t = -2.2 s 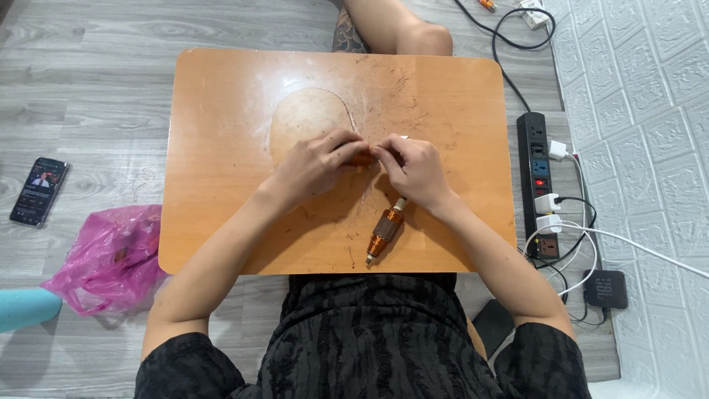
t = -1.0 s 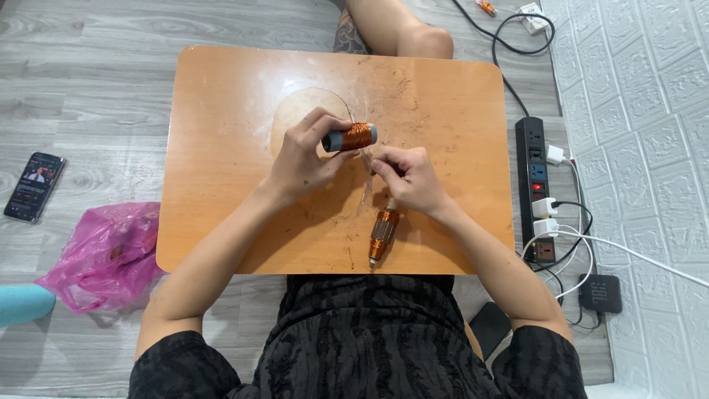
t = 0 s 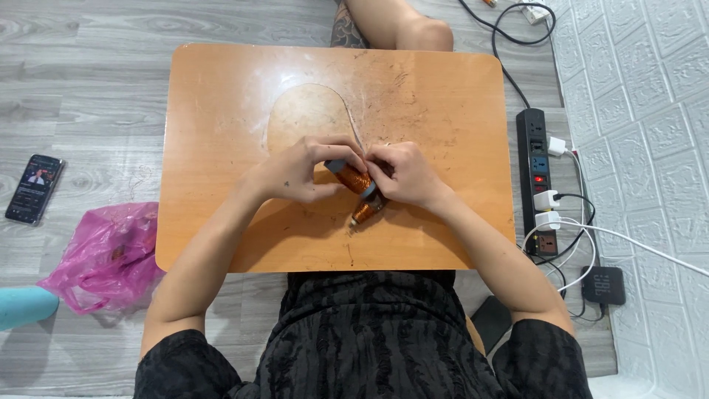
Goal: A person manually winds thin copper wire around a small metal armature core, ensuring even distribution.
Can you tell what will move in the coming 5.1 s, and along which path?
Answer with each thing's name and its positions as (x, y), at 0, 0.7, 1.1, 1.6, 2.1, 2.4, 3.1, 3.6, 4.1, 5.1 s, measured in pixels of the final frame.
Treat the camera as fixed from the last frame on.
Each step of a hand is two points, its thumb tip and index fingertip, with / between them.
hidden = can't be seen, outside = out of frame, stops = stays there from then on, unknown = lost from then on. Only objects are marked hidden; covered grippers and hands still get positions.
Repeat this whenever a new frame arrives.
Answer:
gray spool of copper wire: (351, 177) (351, 147) (347, 140) (352, 139) (352, 167) (346, 162) (349, 148) (347, 150) (357, 167) (352, 174)
metal armature with copper windings: (370, 205) (370, 204) (357, 194) (340, 171) (354, 157) (350, 149) (352, 170) (353, 145) (368, 143) (396, 140)
left hand: (346, 186)/(357, 172) (349, 146)/(348, 155) (352, 143)/(353, 127) (352, 147)/(346, 120) (350, 174)/(359, 160) (353, 174)/(355, 163) (347, 153)/(349, 136) (354, 154)/(355, 147) (357, 174)/(364, 137) (357, 184)/(361, 153)
right hand: (367, 160)/(367, 168) (365, 149)/(365, 161) (362, 152)/(361, 166) (360, 153)/(361, 167) (370, 147)/(370, 158) (370, 147)/(369, 156) (365, 156)/(363, 169) (368, 148)/(364, 155) (369, 155)/(367, 161) (370, 149)/(366, 150)

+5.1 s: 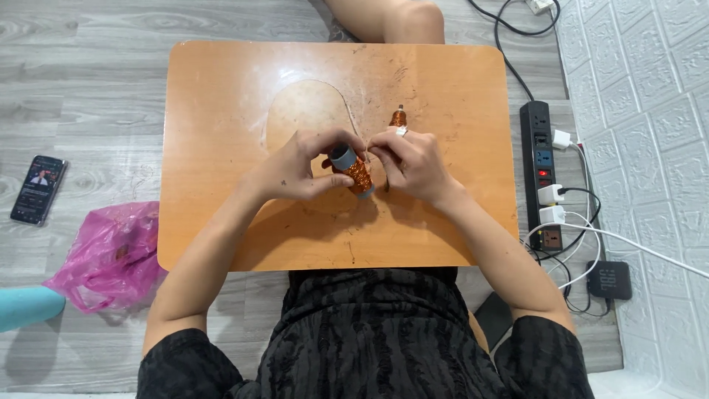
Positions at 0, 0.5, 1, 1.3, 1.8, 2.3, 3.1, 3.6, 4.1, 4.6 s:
gray spool of copper wire: (352, 170) (348, 134) (355, 157) (342, 164) (354, 148) (345, 123) (353, 136) (359, 153) (349, 137) (359, 151)
metal armature with copper windings: (397, 134) (382, 154) (384, 186) (414, 189) (398, 183) (366, 210) (346, 197) (347, 186) (346, 175) (355, 168)
left hand: (357, 179)/(361, 147) (353, 144)/(347, 132) (352, 159)/(352, 132) (349, 170)/(349, 149) (351, 156)/(348, 125) (354, 134)/(346, 113) (358, 145)/(353, 140) (351, 154)/(356, 132) (353, 149)/(354, 143) (353, 158)/(351, 135)
right hand: (371, 144)/(367, 144) (368, 152)/(373, 140) (368, 142)/(365, 136) (369, 141)/(366, 142) (368, 159)/(365, 170) (367, 156)/(365, 169) (367, 146)/(364, 155) (364, 150)/(367, 159) (370, 144)/(366, 150) (376, 134)/(364, 138)

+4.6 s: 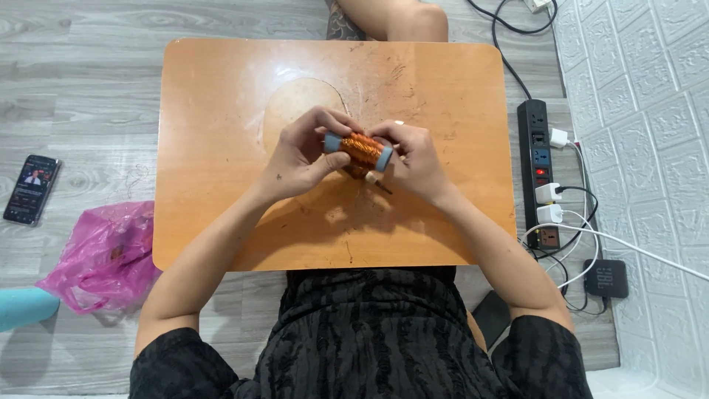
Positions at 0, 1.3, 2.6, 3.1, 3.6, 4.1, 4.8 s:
gray spool of copper wire: (358, 150) (355, 144) (347, 140) (351, 134) (350, 131) (364, 141) (362, 165)
metal armature with copper windings: (354, 167) (378, 165) (442, 212) (431, 216) (383, 261) (337, 279) (337, 279)
left hand: (352, 156)/(350, 134) (337, 138)/(334, 122) (351, 148)/(352, 135) (337, 133)/(336, 116) (355, 140)/(348, 134) (352, 141)/(346, 124) (344, 145)/(351, 125)
right hand: (375, 132)/(363, 137) (369, 148)/(366, 154) (366, 148)/(364, 152) (368, 154)/(351, 151) (369, 143)/(365, 151) (363, 152)/(367, 168) (361, 171)/(353, 145)

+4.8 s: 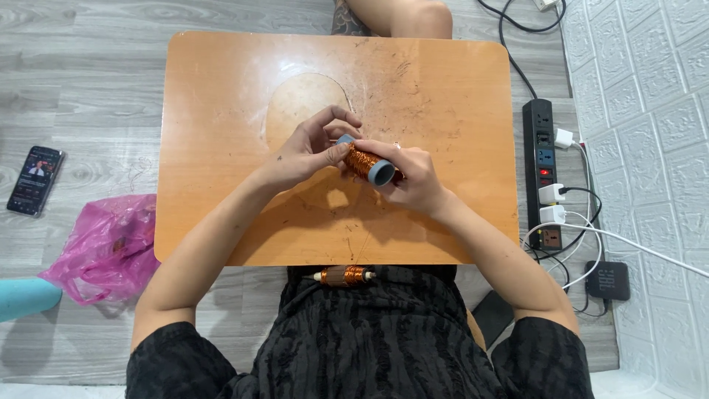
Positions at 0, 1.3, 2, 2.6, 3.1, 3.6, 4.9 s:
gray spool of copper wire: (366, 162) (473, 62) (387, 124) (372, 119) (382, 139) (378, 128) (369, 116)
metal armature with copper windings: (338, 276) (354, 158) (353, 130) (343, 165) (343, 165) (343, 165) (344, 183)
left hand: (348, 141)/(355, 121) (354, 159)/(372, 150) (370, 145)/(347, 72) (363, 128)/(371, 95) (373, 149)/(386, 117) (356, 130)/(379, 109) (357, 114)/(374, 100)
right hand: (364, 168)/(357, 142) (452, 68)/(475, 42) (369, 145)/(382, 105) (378, 135)/(380, 114) (393, 117)/(393, 119) (395, 129)/(397, 129) (395, 129)/(393, 134)

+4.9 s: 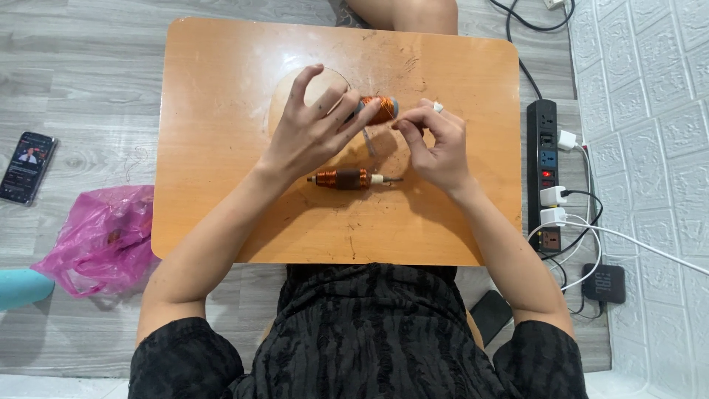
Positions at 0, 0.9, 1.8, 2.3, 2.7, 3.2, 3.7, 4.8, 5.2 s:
gray spool of copper wire: (372, 110) (377, 134) (368, 116) (356, 81) (376, 111) (371, 144) (373, 102) (378, 142) (394, 120)
metal armature with copper windings: (347, 178) (358, 214) (373, 199) (349, 173) (338, 150) (327, 182) (327, 250) (325, 273) (325, 273)
left hand: (360, 108)/(379, 94) (365, 138)/(378, 117) (362, 109)/(379, 99) (343, 96)/(341, 62) (365, 117)/(375, 94) (369, 148)/(364, 129) (361, 111)/(364, 83) (359, 124)/(378, 135) (296, 277)/(291, 269)
right hand: (399, 124)/(397, 129) (378, 131)/(377, 132) (388, 122)/(385, 121) (380, 135)/(375, 134) (376, 118)/(372, 115) (399, 104)/(394, 110) (389, 128)/(381, 130) (375, 152)/(373, 118) (388, 141)/(397, 100)

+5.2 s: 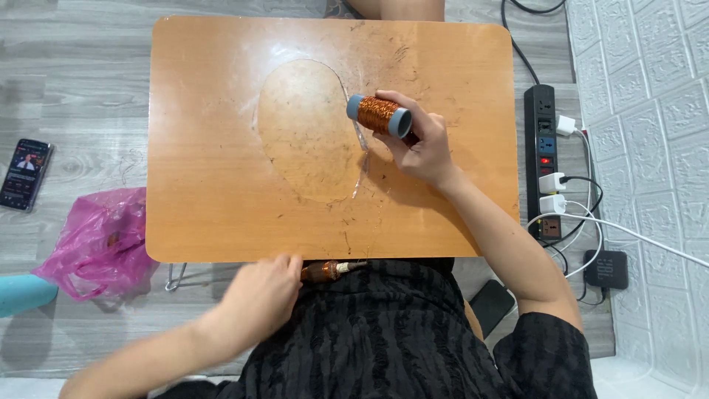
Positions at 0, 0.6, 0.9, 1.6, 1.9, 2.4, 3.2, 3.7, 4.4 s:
gray spool of copper wire: (379, 115) (380, 103) (434, 9) (403, 35) (370, 80) (355, 92) (355, 96) (354, 98) (346, 104)
metal armature with copper windings: (315, 273) (319, 273) (327, 195) (348, 111) (350, 111) (349, 121) (351, 124) (347, 121) (353, 147)
left hand: (290, 279)/(285, 271) (311, 290)/(323, 254) (329, 196)/(333, 181) (351, 122)/(353, 96) (354, 123)/(342, 87) (325, 123)/(309, 77) (340, 209)/(343, 179) (357, 117)/(352, 77) (333, 115)/(337, 83)
right hand: (375, 137)/(380, 95) (378, 129)/(377, 81) (419, 39)/outside (401, 55)/(405, 51) (374, 95)/(378, 103) (360, 106)/(362, 111) (359, 105)/(360, 113) (358, 107)/(363, 115) (361, 100)/(359, 101)

